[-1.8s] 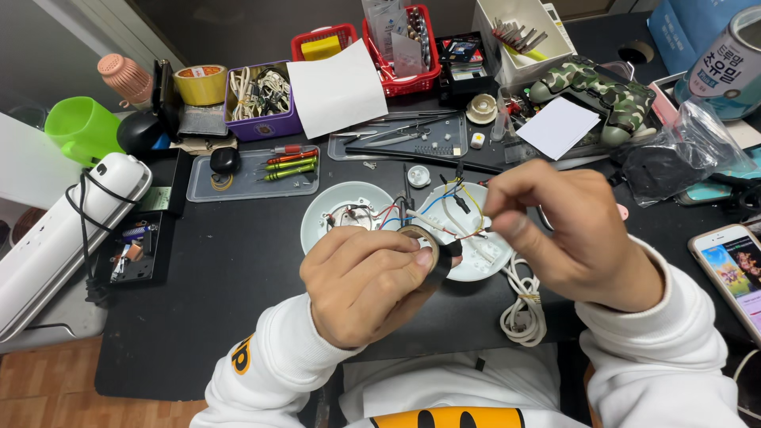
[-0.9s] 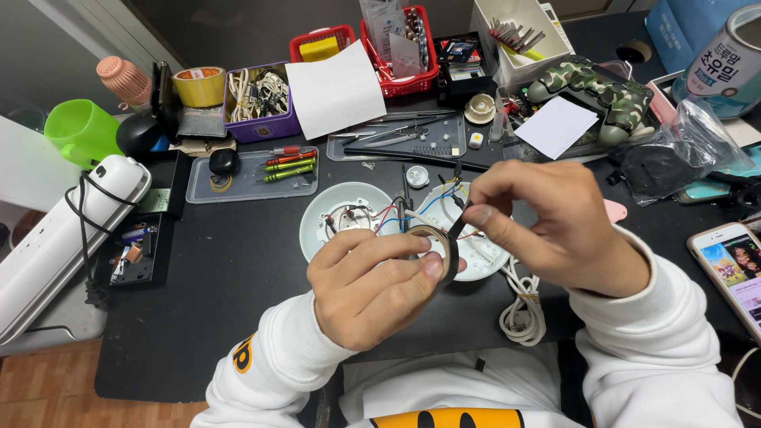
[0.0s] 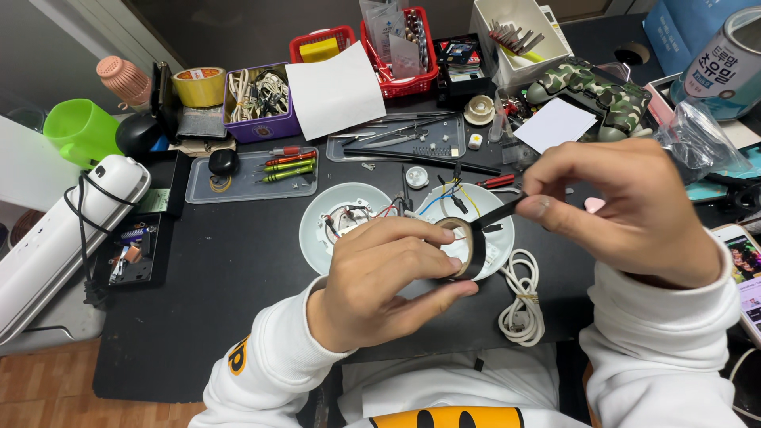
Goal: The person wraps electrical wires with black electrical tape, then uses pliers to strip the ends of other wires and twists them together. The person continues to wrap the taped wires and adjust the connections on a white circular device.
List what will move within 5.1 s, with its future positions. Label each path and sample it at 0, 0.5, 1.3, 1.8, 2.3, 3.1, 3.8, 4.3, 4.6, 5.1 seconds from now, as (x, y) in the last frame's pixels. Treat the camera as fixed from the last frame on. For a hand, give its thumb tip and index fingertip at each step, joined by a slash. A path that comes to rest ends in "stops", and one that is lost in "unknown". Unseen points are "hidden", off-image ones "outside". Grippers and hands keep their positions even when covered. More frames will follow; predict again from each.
roll of black electrical tape: (459, 248) (461, 252) (455, 259) (444, 267) (455, 259) (469, 353) (462, 352) (450, 311) (472, 250) (463, 245)
left hand: (474, 281)/(448, 270) (473, 293)/(455, 252) (462, 269)/(467, 229) (456, 262)/(468, 232) (451, 255)/(454, 252) (439, 347)/(440, 356) (411, 342)/(416, 353) (450, 322)/(450, 310) (455, 253)/(466, 233) (442, 240)/(458, 218)
right hand: (519, 201)/(535, 203) (515, 209)/(528, 207) (482, 249)/(480, 250) (482, 251)/(482, 248) (574, 222)/(577, 220) outside outside/(756, 269) outside/(743, 231) (563, 253)/(572, 213) (524, 249)/(513, 246)

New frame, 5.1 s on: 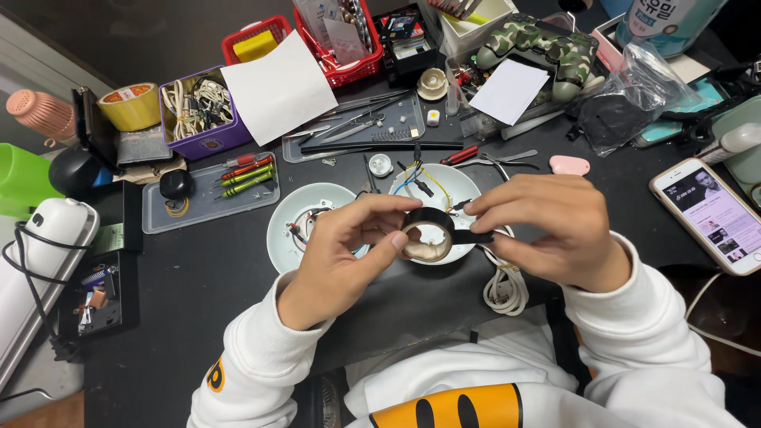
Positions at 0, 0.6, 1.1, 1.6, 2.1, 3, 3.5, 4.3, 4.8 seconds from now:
roll of black electrical tape: (427, 235) (433, 253) (428, 252) (431, 259) (429, 240) (433, 234) (434, 231) (452, 243) (450, 247)
small silver cutting pliers: (497, 164) (497, 164) (497, 164) (497, 164) (497, 165) (513, 143) (515, 177) (497, 235) (490, 234)
left hand: (405, 235)/(418, 208) (423, 246)/(446, 232) (441, 264)/(436, 239) (444, 257)/(440, 252) (440, 231)/(439, 233) (414, 213)/(414, 210) (418, 204)/(420, 203) (442, 221)/(442, 222) (442, 222)/(440, 224)
right hand: (488, 230)/(477, 228) (474, 220)/(489, 214) (455, 235)/(453, 239) (461, 246)/(457, 243) (506, 183)/(526, 171) (535, 150)/(531, 165) (563, 176)/(536, 194) (515, 263)/(517, 252) (505, 257)/(513, 250)

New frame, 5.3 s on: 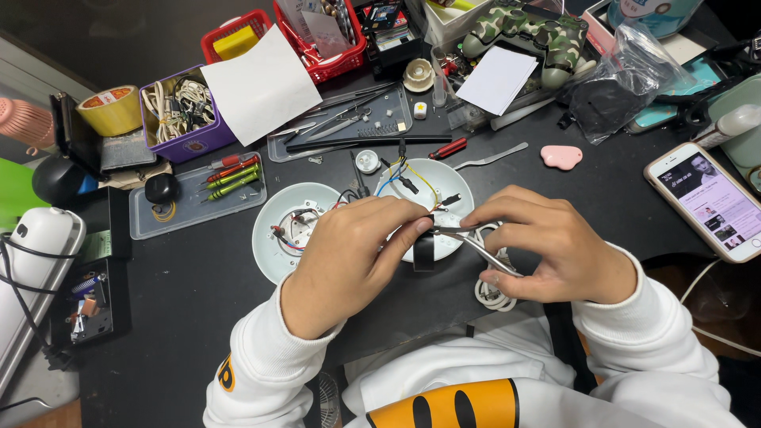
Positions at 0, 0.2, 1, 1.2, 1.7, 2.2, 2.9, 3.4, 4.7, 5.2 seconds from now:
roll of black electrical tape: (423, 252) (413, 250) (438, 263) (439, 260) (443, 257) (434, 251) (431, 248) (431, 250) (434, 246) hidden
small silver cutting pliers: (471, 238) (466, 240) (476, 234) (478, 232) (484, 231) (479, 233) (474, 228) (466, 238) (469, 241) (474, 240)
left hand: (423, 222)/(422, 224) (420, 222)/(420, 223) (424, 216)/(421, 218) (420, 216)/(421, 215) (418, 212)/(421, 211) (417, 206)/(425, 213) (420, 202)/(433, 212) (421, 205)/(434, 217) (433, 213)/(446, 219) (436, 214)/(449, 222)
right hand: (480, 272)/(494, 257) (480, 275)/(484, 256) (499, 246)/(503, 256) (502, 245)/(512, 253) (507, 244)/(516, 251) (490, 249)/(504, 254) (478, 238)/(475, 247) (472, 250)/(481, 260) (476, 243)/(486, 273) (479, 242)/(495, 264)

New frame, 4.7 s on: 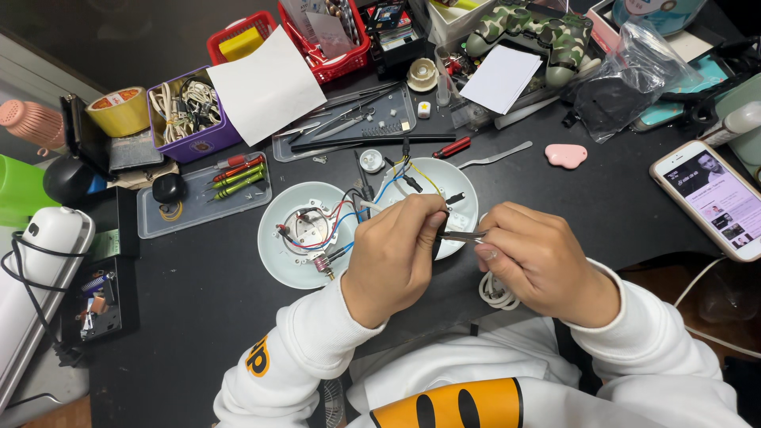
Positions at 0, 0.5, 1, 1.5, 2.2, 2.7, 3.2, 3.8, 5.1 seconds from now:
roll of black electrical tape: (435, 244) hidden hidden hidden (409, 244) (420, 245) (415, 244) hidden (456, 247)
small silver cutting pliers: (468, 237) (474, 236) (474, 238) (469, 239) (506, 189) (515, 187) (520, 191) stops
left hand: (435, 211)/(447, 216) (438, 212)/(451, 220) (438, 213)/(450, 219) (430, 214)/(445, 219) (397, 212)/(406, 217) (411, 220)/(418, 228) (437, 220)/(446, 229) (471, 246)/(470, 231) (456, 246)/(468, 256)
right hand: (477, 241)/(488, 271) (480, 240)/(497, 262) (479, 241)/(497, 264) (478, 242)/(495, 265) (516, 198)/(532, 214) (521, 202)/(546, 198) (473, 231)/(469, 227) (461, 266)/(465, 269) (491, 238)/(491, 253)

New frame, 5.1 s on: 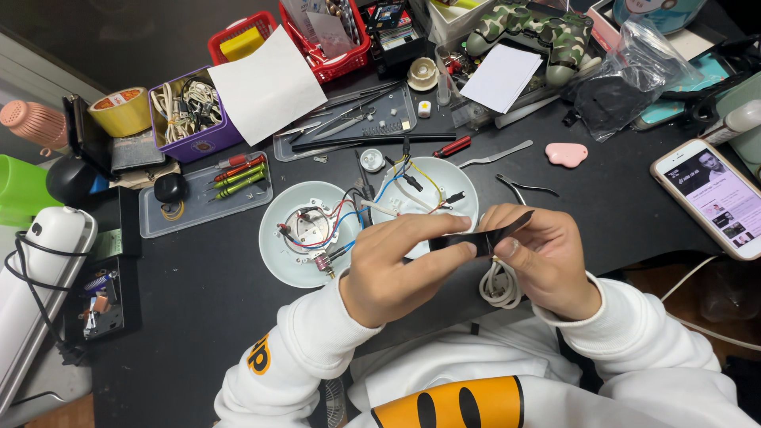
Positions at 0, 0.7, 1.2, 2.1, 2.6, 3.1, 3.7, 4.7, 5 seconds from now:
roll of black electrical tape: (458, 245) (472, 233) (469, 232) (461, 227) (466, 232) (472, 233) (408, 229) hidden hidden
strip of black electrical tape: (511, 227) (513, 224) (512, 227) (502, 240) (501, 248) (497, 249) (497, 252) (524, 227) (529, 225)
left hand: (458, 244)/(470, 254) (483, 263)/(477, 239) (477, 243)/(474, 239) (474, 250)/(468, 254) (471, 249)/(462, 259) (463, 242)/(453, 255) (389, 211)/(397, 233) (228, 203)/(219, 201) (234, 211)/(224, 211)
right hand: (493, 236)/(493, 251) (489, 236)/(490, 249) (491, 239)/(484, 250) (482, 251)/(483, 259) (481, 259)/(484, 266) (481, 268)/(485, 272) (481, 268)/(482, 273) (511, 243)/(503, 240) (514, 241)/(512, 245)

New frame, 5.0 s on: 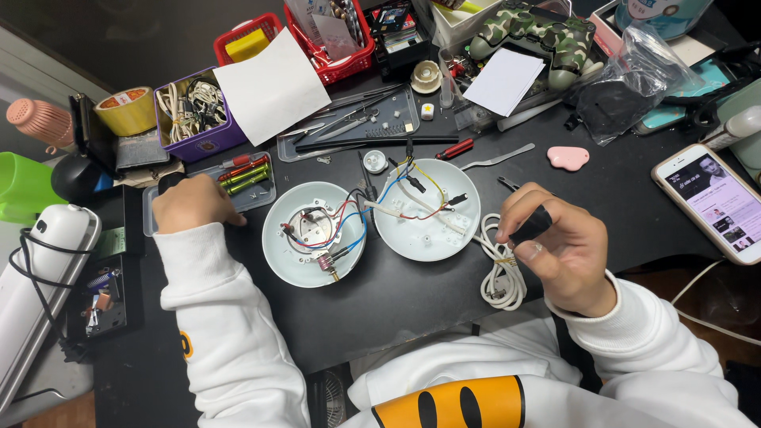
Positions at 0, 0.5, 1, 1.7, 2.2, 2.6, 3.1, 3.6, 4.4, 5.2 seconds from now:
small silver cutting pliers: (509, 184) (509, 184) (509, 184) (523, 193) (511, 182) (502, 193) (468, 244) (463, 243) stops
strip of black electrical tape: (531, 226) (501, 232) (474, 246) (441, 218) (418, 194) (419, 193) (429, 202) (438, 207) (436, 212) (445, 224)
left hand: (236, 211)/(227, 210) (361, 212)/(363, 201) (453, 259)/(458, 253) (435, 238)/(426, 247) (416, 215)/(411, 217) (417, 216)/(412, 216) (433, 225)/(429, 220) (439, 227)/(440, 228) (439, 230)/(441, 232) (437, 229)/(438, 235)
right hand: (516, 241)/(514, 246) (487, 242)/(490, 247) (463, 256)/(468, 260) (524, 205)/(547, 196) (526, 191)/(532, 193) (535, 203)/(473, 193) (495, 257)/(473, 273) (485, 258)/(478, 270) (471, 254)/(475, 278) (472, 244)/(487, 279)

